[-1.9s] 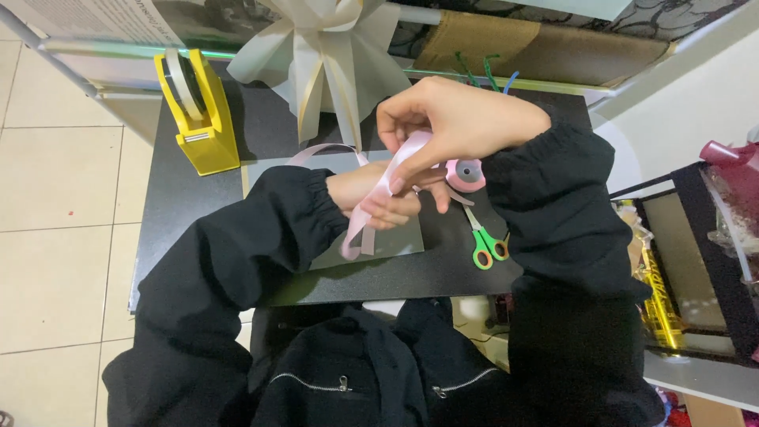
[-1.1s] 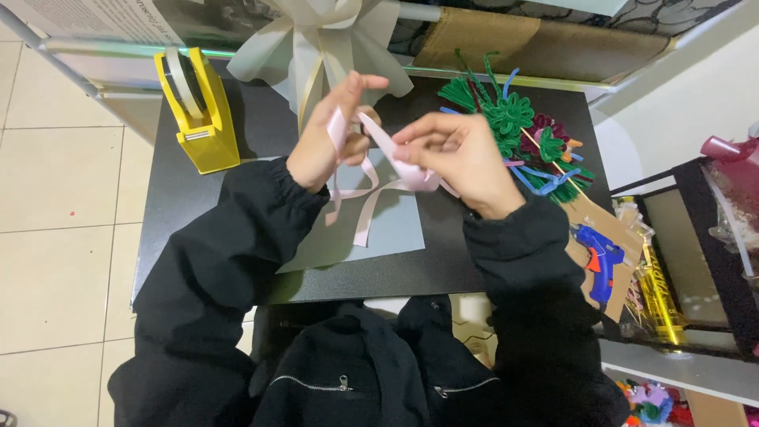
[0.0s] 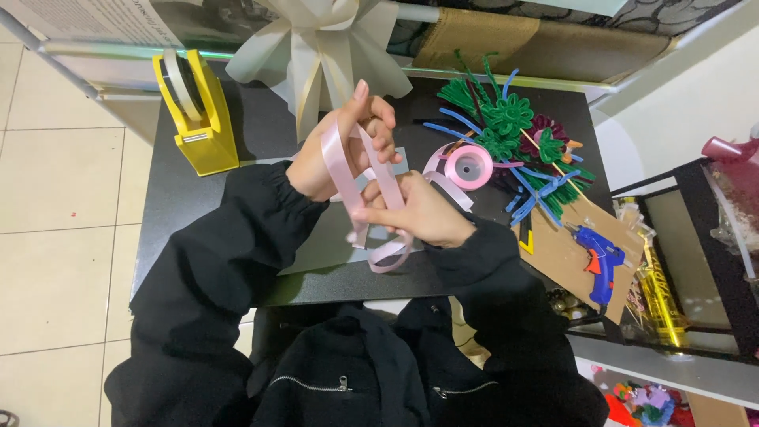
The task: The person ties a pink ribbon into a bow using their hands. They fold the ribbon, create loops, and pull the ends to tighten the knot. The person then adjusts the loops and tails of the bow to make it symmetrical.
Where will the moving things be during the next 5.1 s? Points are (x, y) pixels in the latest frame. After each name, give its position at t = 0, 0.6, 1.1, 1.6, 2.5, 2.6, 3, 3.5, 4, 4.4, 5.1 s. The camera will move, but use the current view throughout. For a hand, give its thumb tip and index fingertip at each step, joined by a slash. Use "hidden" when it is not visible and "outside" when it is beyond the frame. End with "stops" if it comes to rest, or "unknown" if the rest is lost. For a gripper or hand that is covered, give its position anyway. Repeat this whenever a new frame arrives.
pink satin ribbon length: (370, 166) (365, 170) (363, 180) (363, 188) (356, 191) (353, 193) (358, 193) (361, 185) (357, 189) (359, 196) (390, 214)
left hand: (364, 85)/(394, 126) (352, 81)/(363, 135) (350, 83)/(354, 134) (356, 85)/(362, 135) (359, 91)/(389, 136) (361, 93)/(389, 137) (358, 92)/(392, 145) (350, 75)/(365, 130) (359, 93)/(373, 137) (401, 140)/(454, 174) (430, 200)/(451, 221)
right hand: (352, 219)/(357, 215) (374, 195)/(373, 209) (364, 210)/(356, 221) (363, 209)/(360, 221) (348, 215)/(350, 200) (343, 219)/(348, 210) (353, 213)/(359, 213) (364, 206)/(357, 219) (371, 215)/(376, 210) (436, 197)/(440, 190) (419, 229)/(412, 224)

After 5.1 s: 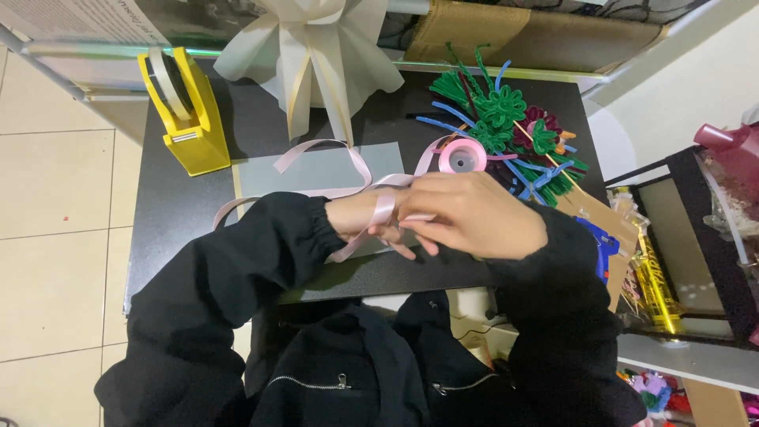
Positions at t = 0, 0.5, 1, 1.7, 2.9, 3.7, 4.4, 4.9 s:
pink satin ribbon length: (383, 210) (382, 226) (351, 182) (348, 156) (380, 227) (343, 153) (346, 159) (349, 167)
left hand: (423, 196)/(445, 216) (445, 245)/(463, 274) (389, 145)/(427, 184) (315, 93)/(405, 116) (419, 214)/(447, 250) (353, 109)/(405, 128) (347, 89)/(407, 105) (362, 102)/(418, 122)
right hand: (411, 225)/(404, 220) (366, 211)/(356, 189) (408, 149)/(402, 159) (364, 222)/(366, 213) (367, 200)/(362, 200) (399, 151)/(395, 141) (336, 206)/(346, 178) (343, 198)/(355, 198)

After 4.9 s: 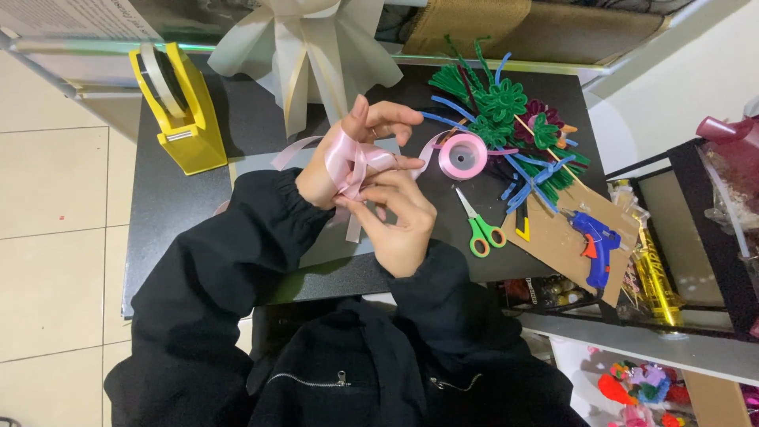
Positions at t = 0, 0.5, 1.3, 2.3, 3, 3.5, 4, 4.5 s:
pink satin ribbon length: (349, 164) (357, 169) (355, 171) (370, 163) (370, 164) (370, 159) (366, 165) (367, 169)
left hand: (361, 97)/(419, 116) (383, 111)/(424, 127) (375, 117)/(418, 138) (382, 117)/(417, 126) (376, 111)/(418, 123) (376, 106)/(414, 125) (370, 105)/(410, 132) (393, 118)/(432, 152)
right hand: (342, 195)/(355, 195) (350, 202)/(359, 200) (356, 189)/(362, 199) (399, 139)/(386, 150) (366, 172)/(381, 140) (381, 181)/(388, 176) (389, 204)/(392, 203) (415, 203)/(417, 198)

